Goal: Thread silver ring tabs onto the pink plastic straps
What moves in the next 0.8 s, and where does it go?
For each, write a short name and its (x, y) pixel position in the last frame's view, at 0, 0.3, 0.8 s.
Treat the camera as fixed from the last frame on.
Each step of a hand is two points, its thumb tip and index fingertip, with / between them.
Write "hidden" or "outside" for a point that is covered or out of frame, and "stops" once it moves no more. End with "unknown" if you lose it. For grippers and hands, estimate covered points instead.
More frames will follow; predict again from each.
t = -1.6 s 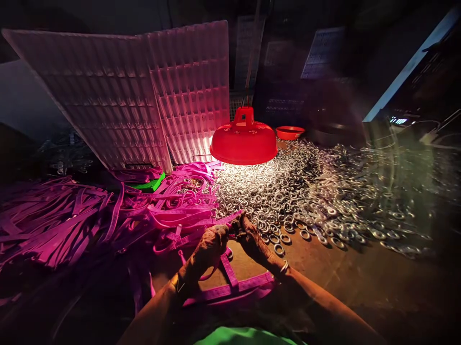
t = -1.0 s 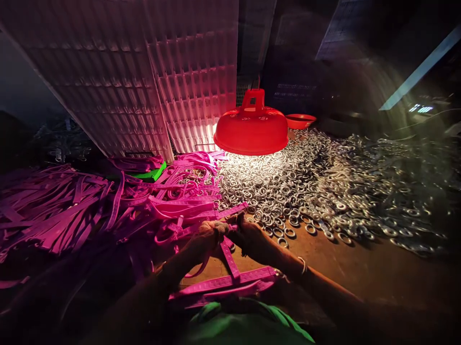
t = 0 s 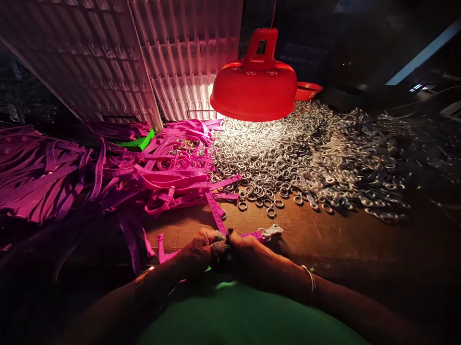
pink plastic strap: (167, 256) (179, 253) (207, 249)
left hand: (238, 246)/(226, 258) (241, 237)/(234, 249) (203, 213)/(208, 211)
right hand: (232, 261)/(229, 255) (240, 254)/(245, 243) (308, 204)/(307, 199)

